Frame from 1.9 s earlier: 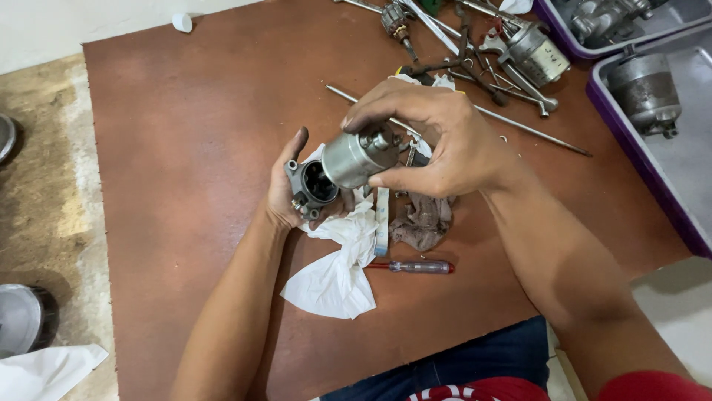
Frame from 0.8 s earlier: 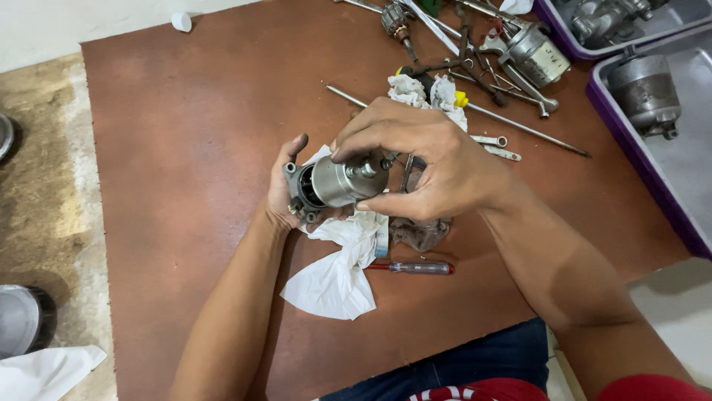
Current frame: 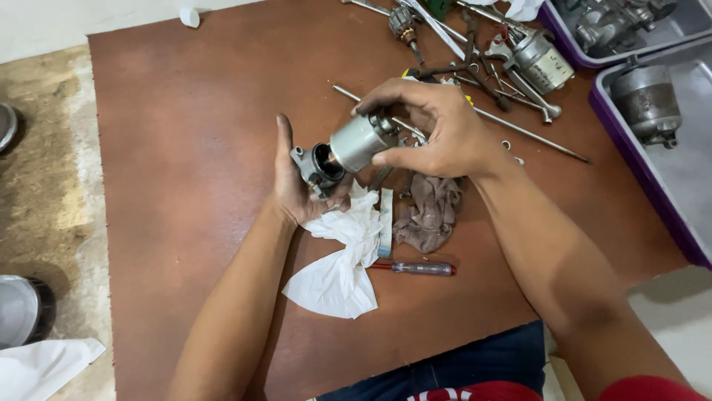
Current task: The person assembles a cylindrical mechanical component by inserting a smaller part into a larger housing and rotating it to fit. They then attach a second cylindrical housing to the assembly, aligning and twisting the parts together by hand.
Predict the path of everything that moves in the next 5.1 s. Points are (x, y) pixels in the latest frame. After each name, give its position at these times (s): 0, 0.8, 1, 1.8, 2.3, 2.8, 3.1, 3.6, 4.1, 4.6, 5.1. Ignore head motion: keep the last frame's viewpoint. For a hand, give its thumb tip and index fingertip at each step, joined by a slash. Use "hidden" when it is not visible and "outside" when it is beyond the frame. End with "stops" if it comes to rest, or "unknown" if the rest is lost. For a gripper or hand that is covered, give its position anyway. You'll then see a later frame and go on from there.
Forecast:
silver cylindrical motor body with shaft: (362, 141) (364, 127) (361, 130) (356, 136) (358, 139) (361, 129) (377, 112) (380, 114) (386, 115) (384, 121) (382, 124)
grey cast motor end housing with mounting ears: (319, 168) (321, 159) (319, 160) (319, 161) (322, 161) (322, 154) (333, 133) (339, 141) (346, 146) (349, 152) (348, 153)
left hand: (273, 118)/(346, 161) (283, 126)/(346, 125) (278, 116)/(345, 160) (283, 117)/(353, 153) (292, 118)/(347, 162) (272, 122)/(347, 139) (329, 155)/(327, 114) (363, 170)/(339, 113) (369, 174)/(348, 127) (372, 177)/(356, 145) (372, 177)/(356, 142)
right hand: (381, 165)/(363, 113) (380, 143)/(372, 95) (377, 149)/(369, 99) (369, 155)/(364, 107) (375, 158)/(365, 108) (372, 140)/(371, 99) (382, 117)/(387, 86) (385, 113)/(391, 89) (390, 115)/(393, 88) (390, 122)/(391, 89) (385, 121)/(388, 94)

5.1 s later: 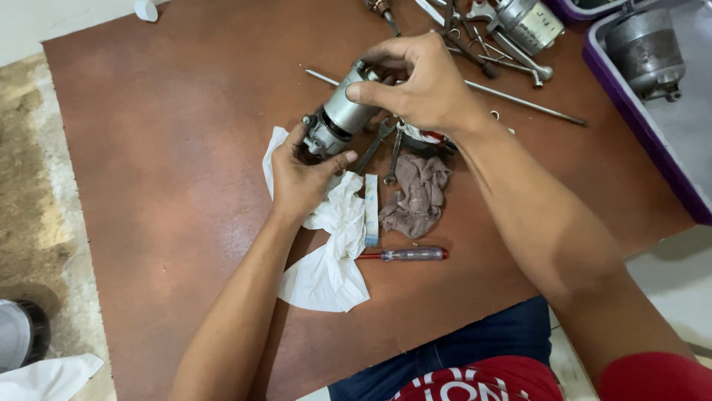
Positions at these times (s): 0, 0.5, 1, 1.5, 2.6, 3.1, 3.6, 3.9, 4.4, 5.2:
grey cast motor end housing with mounting ears: (324, 136) (312, 141) (313, 139) (321, 140) (326, 139) (328, 143) (327, 143) (326, 146) (322, 147) (346, 156)
left hand: (352, 159)/(331, 123) (343, 156)/(309, 106) (344, 154)/(309, 105) (352, 162)/(320, 111) (356, 163)/(324, 114) (355, 168)/(335, 133) (355, 169)/(335, 140) (354, 170)/(336, 140) (351, 170)/(333, 141) (267, 144)/(282, 96)
right hand: (355, 97)/(357, 66) (346, 111)/(354, 71) (346, 105)/(353, 68) (352, 102)/(355, 74) (354, 97)/(359, 74) (356, 102)/(355, 75) (358, 101)/(356, 69) (354, 105)/(353, 70) (349, 106)/(350, 72) (361, 117)/(357, 62)

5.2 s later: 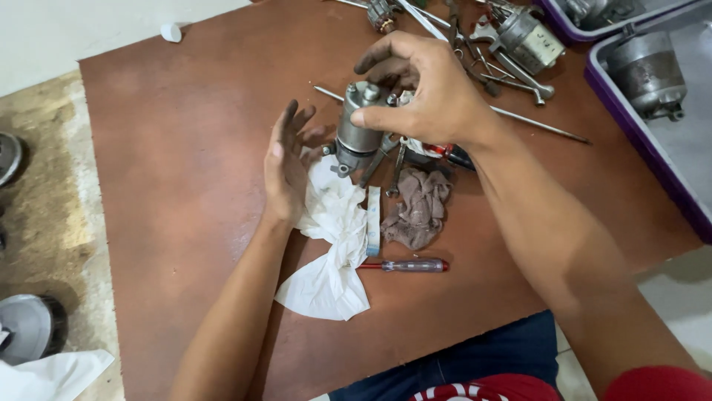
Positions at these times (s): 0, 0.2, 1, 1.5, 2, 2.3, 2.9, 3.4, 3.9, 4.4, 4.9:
silver cylindrical motor body with shaft: (362, 117) (351, 129) (309, 23) outside outside outside outside (354, 0) outside outside outside
grey cast motor end housing with mounting ears: (350, 157) (346, 171) (352, 79) (369, 41) (377, 25) (404, 16) outside outside outside outside outside
left hand: (278, 145)/(295, 103) (303, 151)/(313, 100) (302, 10)/(311, 7) outside outside outside (404, 23)/outside outside outside outside outside
right hand: (365, 121)/(362, 71) (348, 140)/(342, 76) (414, 47)/outside (342, 83)/outside (362, 54)/outside (363, 50)/outside (397, 28)/outside (385, 40)/outside (396, 40)/outside outside (478, 1)/outside

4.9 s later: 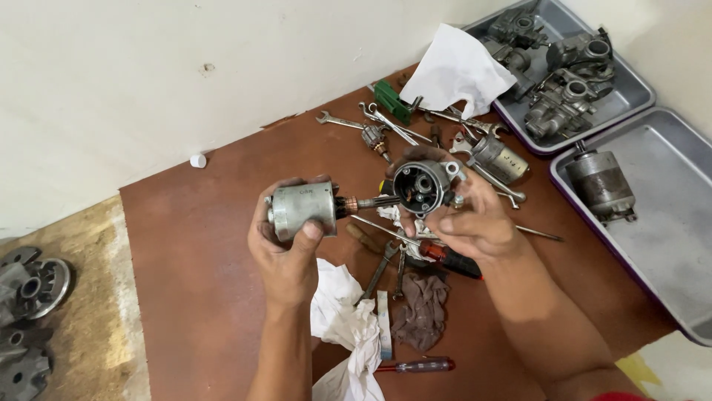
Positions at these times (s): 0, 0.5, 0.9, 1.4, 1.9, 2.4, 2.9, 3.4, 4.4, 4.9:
silver cylindrical motor body with shaft: (303, 211) (320, 213) (313, 212) (324, 215) (323, 216) (324, 216) (332, 217) (330, 215) (343, 217) (341, 216)
grey cast motor end housing with mounting ears: (425, 187) (420, 204) (413, 211) (413, 213) (406, 212) (407, 215) (408, 214) (406, 214) (399, 218) (396, 219)
left hand: (318, 224)/(296, 182) (341, 222)/(316, 185) (327, 220)/(312, 191) (338, 218)/(319, 193) (344, 225)/(313, 190) (347, 225)/(314, 191) (360, 238)/(323, 183) (358, 228)/(323, 186) (375, 224)/(340, 195) (368, 222)/(334, 199)
right hand: (444, 227)/(409, 149) (411, 229)/(413, 173) (401, 231)/(410, 191) (402, 232)/(416, 195) (401, 240)/(403, 186) (399, 249)/(402, 188) (395, 244)/(401, 187) (391, 246)/(399, 188) (386, 249)/(392, 192) (380, 246)/(389, 194)

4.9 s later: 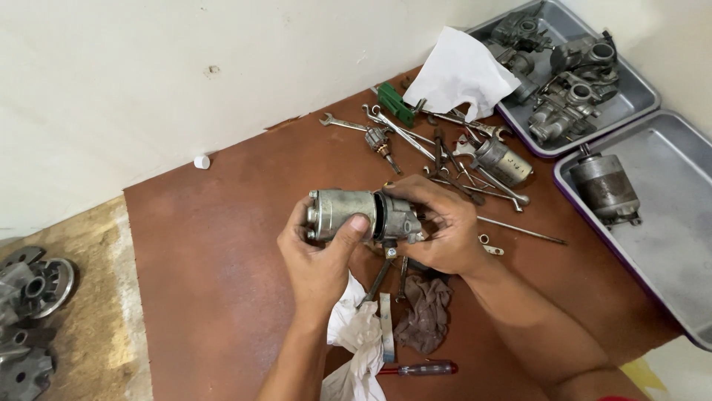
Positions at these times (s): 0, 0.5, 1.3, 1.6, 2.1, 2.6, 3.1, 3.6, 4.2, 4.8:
silver cylindrical motor body with shaft: (343, 215) (353, 220) (347, 229) (345, 231) (343, 231) (372, 208) (394, 218) (363, 214) (370, 219) (367, 212)
grey cast motor end housing with mounting ears: (398, 218) (407, 221) (406, 243) (407, 249) (415, 223) (412, 170) (381, 161) (362, 158) (350, 175) (341, 180)
left hand: (370, 222)/(336, 199) (393, 235)/(342, 199) (387, 243)/(342, 206) (386, 249)/(339, 208) (380, 259)/(341, 196) (359, 224)/(370, 186) (365, 212)/(405, 212) (323, 204)/(385, 203) (339, 228)/(369, 191) (348, 231)/(356, 184)
right hand: (382, 245)/(391, 194) (389, 248)/(394, 196) (396, 263)/(410, 235) (391, 280)/(412, 232) (388, 244)/(397, 192) (417, 203)/(415, 119) (406, 174)/(397, 136) (392, 239)/(386, 134) (356, 260)/(369, 166) (367, 235)/(367, 170)

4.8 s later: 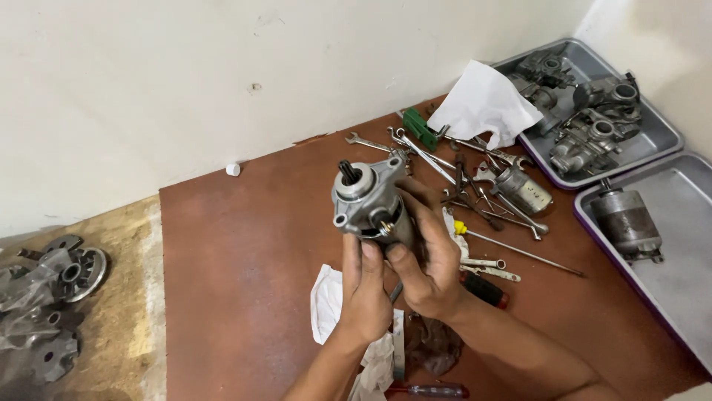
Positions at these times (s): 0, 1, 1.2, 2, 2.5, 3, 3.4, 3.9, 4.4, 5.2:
silver cylindrical motor body with shaft: (389, 228) (420, 219) (401, 239) (386, 236) (386, 236) (386, 244) (381, 249) (365, 267) (333, 261) (328, 259)
grey cast motor end housing with mounting ears: (367, 197) (378, 180) (352, 213) (337, 214) (339, 215) (339, 219) (336, 220) (333, 222) (324, 213) (316, 210)
left hand: (371, 246)/(380, 202) (307, 215)/(340, 187) (310, 215)/(333, 187) (338, 228)/(342, 184) (339, 227)/(342, 181) (334, 244)/(343, 178) (323, 244)/(339, 178) (316, 243)/(353, 181) (296, 221)/(348, 215) (284, 218)/(336, 205)
right hand: (389, 250)/(391, 190) (400, 241)/(404, 192) (381, 267)/(383, 210) (382, 256)/(372, 213) (382, 255)/(372, 215) (388, 255)/(373, 223) (372, 268)/(365, 223) (351, 305)/(370, 227) (335, 300)/(369, 238) (342, 294)/(361, 275)

